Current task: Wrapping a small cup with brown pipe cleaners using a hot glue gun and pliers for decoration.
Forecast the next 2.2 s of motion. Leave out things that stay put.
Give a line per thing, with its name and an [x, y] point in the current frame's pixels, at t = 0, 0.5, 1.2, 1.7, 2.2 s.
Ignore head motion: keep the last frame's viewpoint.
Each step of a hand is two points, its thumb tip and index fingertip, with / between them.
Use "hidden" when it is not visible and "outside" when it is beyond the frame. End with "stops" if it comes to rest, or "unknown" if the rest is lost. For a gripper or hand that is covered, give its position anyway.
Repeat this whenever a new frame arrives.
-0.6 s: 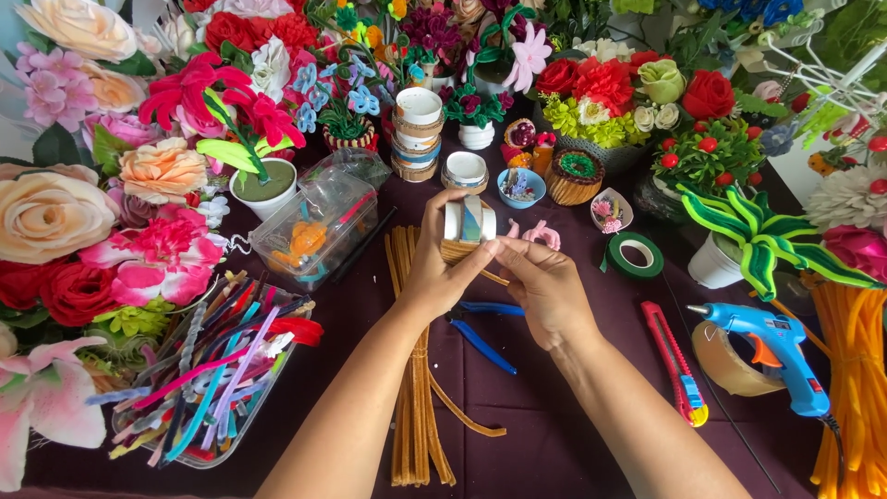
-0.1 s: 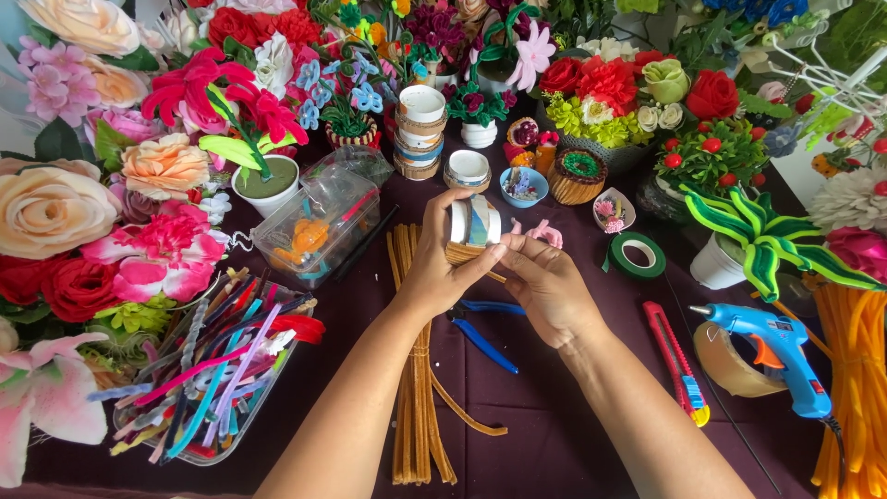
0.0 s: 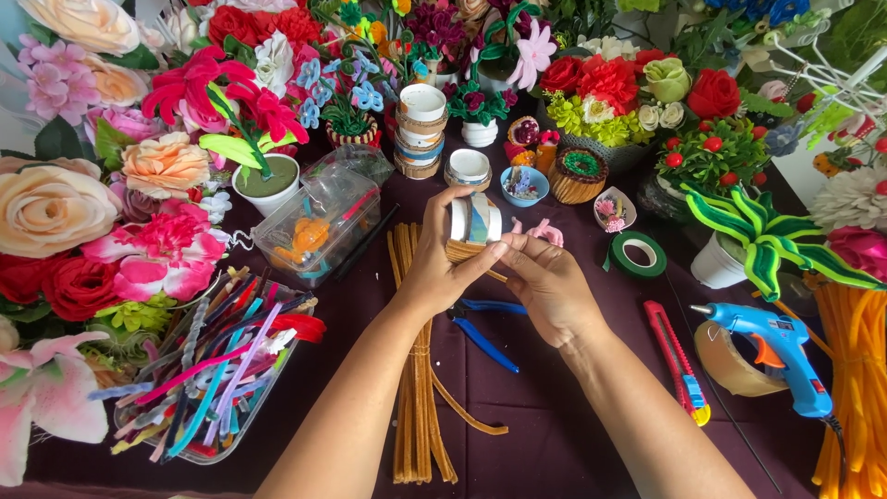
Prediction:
small white cup wrapped with brown pipe cleaners: [474, 225] [474, 228] [440, 208] [464, 224] [465, 228]
short brown pipe cleaner piece: [496, 277] [496, 277] [502, 207] [480, 225] [468, 232]
left hand: [503, 248]/[470, 190] [500, 250]/[473, 192] [434, 202]/[439, 166] [497, 244]/[469, 181] [495, 235]/[473, 179]
right hand: [487, 245]/[489, 243] [489, 248]/[485, 239] [514, 232]/[509, 225] [507, 239]/[498, 229] [500, 244]/[490, 241]

